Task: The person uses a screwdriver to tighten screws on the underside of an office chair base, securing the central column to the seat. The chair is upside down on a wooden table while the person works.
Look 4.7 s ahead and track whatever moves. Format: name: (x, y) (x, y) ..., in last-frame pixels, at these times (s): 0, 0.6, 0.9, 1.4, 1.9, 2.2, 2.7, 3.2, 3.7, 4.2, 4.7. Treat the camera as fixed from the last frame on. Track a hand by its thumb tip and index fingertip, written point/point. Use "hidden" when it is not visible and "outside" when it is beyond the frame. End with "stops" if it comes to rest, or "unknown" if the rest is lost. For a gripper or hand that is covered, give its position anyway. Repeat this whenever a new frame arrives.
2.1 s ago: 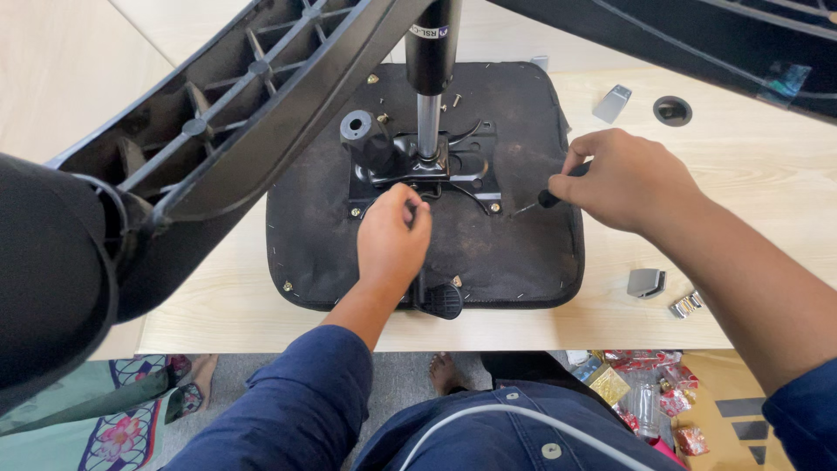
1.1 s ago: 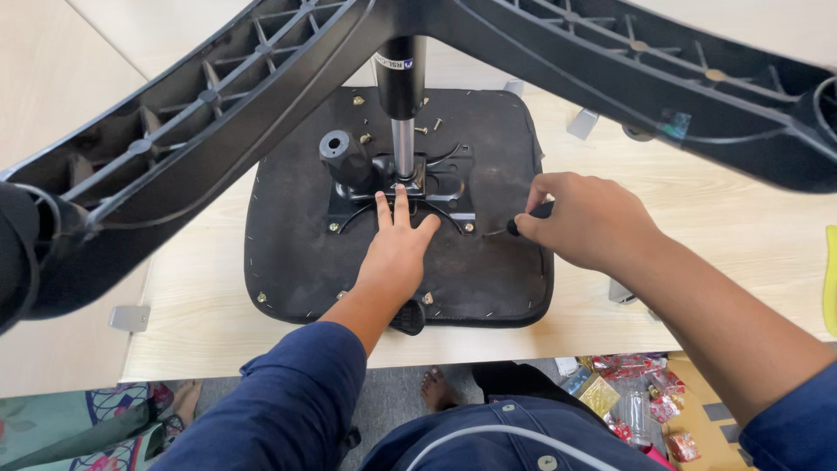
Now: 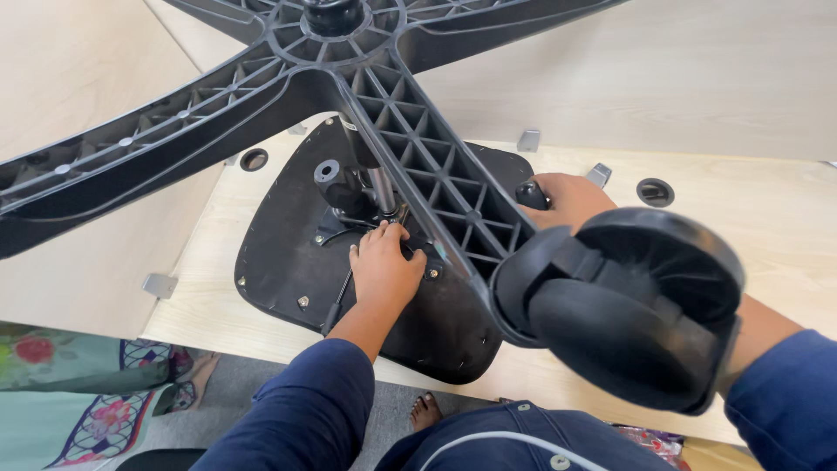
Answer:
black office chair: (387, 220) (373, 233) (390, 218) (392, 211) (396, 206) (384, 218) (381, 222) (386, 225) (392, 221) (409, 219) (411, 220)
black-handled screwdriver: (531, 196) (547, 122) (588, 120) (598, 178) (519, 269) (478, 293) (484, 327) (473, 333) (470, 331) (469, 340) (538, 344)
left hand: (416, 254)/(403, 238) (359, 168)/(376, 158) (376, 154)/(361, 135) (382, 119)/(336, 123) (382, 131)/(341, 136) (383, 126)/(341, 129) (393, 157)/(363, 130) (403, 171)/(390, 154) (411, 164)/(398, 144) (428, 169)/(415, 150) (433, 164)/(428, 147)
right hand: (508, 210)/(525, 208) (544, 64)/(550, 20) (579, 64)/(577, 35) (556, 131)/(556, 125) (466, 289)/(419, 219) (439, 315)/(401, 282) (486, 345)/(468, 306) (476, 356)/(466, 323) (466, 350)/(465, 328) (473, 360)/(466, 346) (479, 318)/(479, 313)

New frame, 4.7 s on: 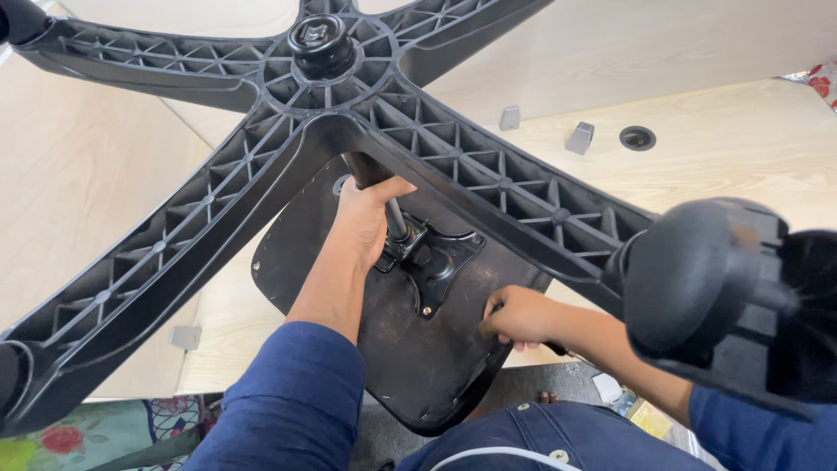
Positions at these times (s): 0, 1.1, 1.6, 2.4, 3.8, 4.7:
black office chair: (402, 239) (398, 264) (386, 257) (357, 252) (359, 250) (346, 258)
black-handled screwdriver: (552, 345) hidden (540, 245) (561, 322) (486, 300) (459, 296)
small metal screw: (424, 199) (424, 199) (424, 199) (424, 199) hidden (383, 311)
left hand: (410, 187)/(402, 169) (339, 161)/(339, 162) (346, 170)/(343, 165) (347, 190)/(341, 173) (388, 253)/(388, 234) (409, 321)/(404, 295)
right hand: (488, 328)/(487, 321) (534, 262)/(533, 214) (549, 259)/(558, 261) (528, 336)/(539, 342) (450, 303)/(458, 299) (442, 312)/(445, 300)

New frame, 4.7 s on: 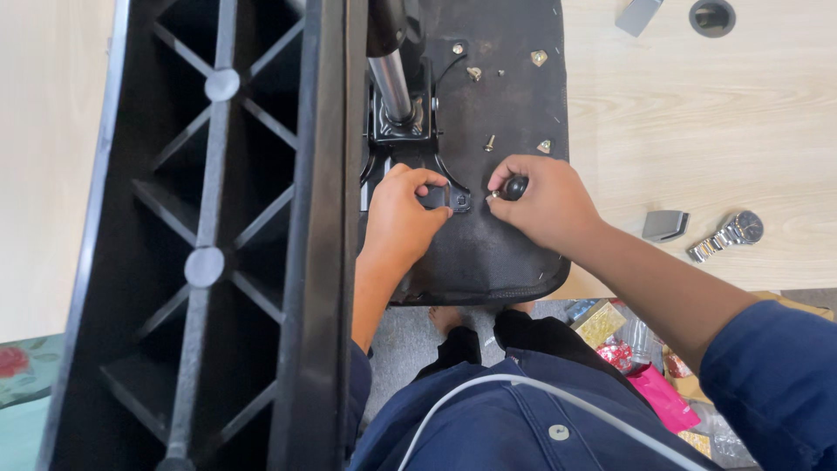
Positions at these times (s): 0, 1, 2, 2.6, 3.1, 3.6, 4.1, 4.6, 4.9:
black-handled screwdriver: (518, 187) (503, 194) (490, 183) (542, 135) (492, 121) (481, 120) (460, 163) (483, 154) (511, 137)
small metal screw: (493, 195) (463, 195) (455, 193) (458, 200) stops
left hand: (448, 215)/(443, 184) (460, 218)/(460, 182) (465, 207)/(457, 190) (465, 208)/(452, 203) (464, 209)/(450, 205) (467, 209)/(454, 204) (470, 212)/(454, 208) (467, 210)/(458, 199) (458, 207)/(452, 205)
right hand: (495, 205)/(497, 191) (474, 204)/(472, 200) (463, 200)/(467, 194) (535, 51)/(539, 96) (520, 28)/(500, 67) (495, 41)/(486, 51) (450, 113)/(447, 140) (491, 103)/(485, 116) (540, 69)/(530, 91)

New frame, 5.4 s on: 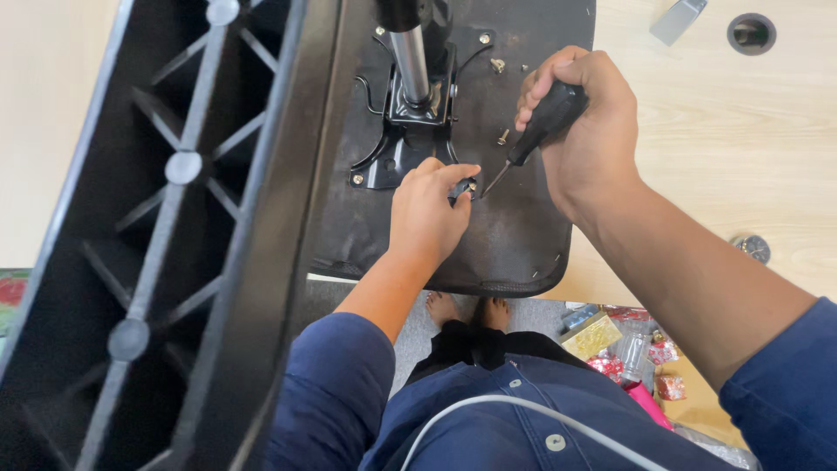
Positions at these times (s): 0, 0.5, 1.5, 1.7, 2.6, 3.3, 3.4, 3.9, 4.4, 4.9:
black-handled screwdriver: (536, 135) (531, 126) (511, 131) (508, 136) (489, 156) (520, 146) (509, 156) (474, 184) (491, 188) (508, 192)
left hand: (465, 197)/(475, 171) (437, 172)/(436, 170) (410, 196)/(408, 186) (411, 196)/(407, 184) (413, 202)/(408, 184) (412, 198)/(408, 184) (411, 199)/(408, 186) (412, 200)/(408, 184) (411, 201)/(407, 186) (420, 209)/(422, 191)
right hand: (571, 65)/(556, 86) (574, 47)/(558, 64) (539, 41)/(541, 66) (525, 59)/(533, 72) (457, 106)/(482, 142) (552, 83)/(537, 122) (530, 99)/(508, 139) (501, 181)/(496, 183) (458, 190)/(459, 189) (455, 275)/(440, 259)

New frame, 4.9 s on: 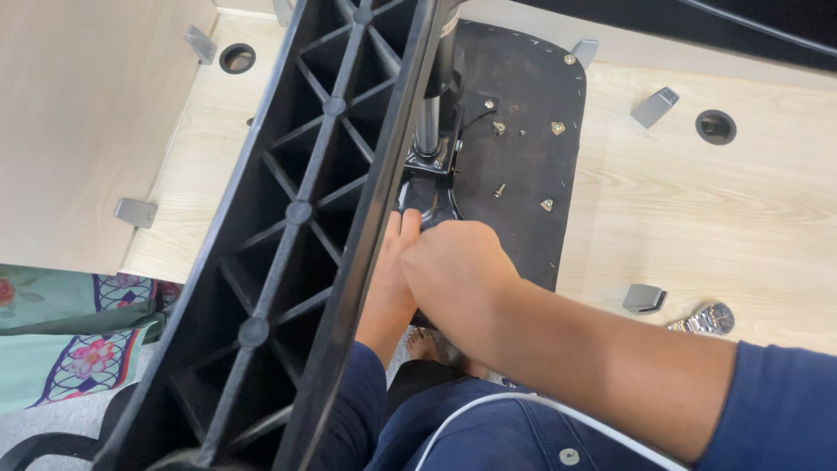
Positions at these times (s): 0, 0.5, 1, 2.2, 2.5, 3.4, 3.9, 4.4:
black-handled screwdriver: (513, 234) (528, 239) (551, 241) (498, 221) (479, 229) (472, 224) (475, 220) (476, 208)
left hand: (427, 242)/(430, 226) (440, 227)/(437, 225) (465, 236)/(462, 233) (465, 245)/(457, 232) (466, 243)/(459, 232) stops
right hand: (458, 307)/(445, 291) (539, 244)/(545, 233) (563, 247)/(568, 240) (509, 207)/(522, 207) (500, 209)/(505, 203) (504, 206)/(492, 209) (494, 213)/(505, 188) (486, 183)/(480, 170)

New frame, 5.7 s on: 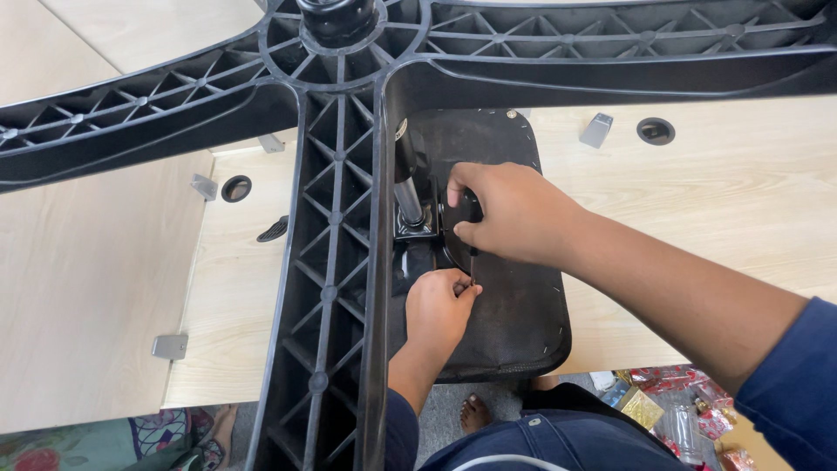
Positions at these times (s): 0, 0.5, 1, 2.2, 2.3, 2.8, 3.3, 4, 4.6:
black-handled screwdriver: (471, 229) (477, 247) (464, 233) (469, 240) (472, 240) (475, 240) (459, 240) (483, 233) (473, 230)
left hand: (480, 288)/(469, 290) (474, 284)/(465, 287) (475, 284)/(463, 291) (476, 285)/(466, 285) (477, 284)/(466, 286) (477, 284)/(466, 288) (474, 288)/(465, 285) (467, 281)/(462, 281) (465, 280)/(460, 274)
right hand: (467, 232)/(465, 206) (464, 211)/(490, 218) (455, 246)/(452, 224) (448, 209)/(449, 221) (449, 210)/(448, 216) (475, 195)/(449, 218) (434, 205)/(437, 214) (484, 181)/(465, 198) (465, 181)/(455, 194)

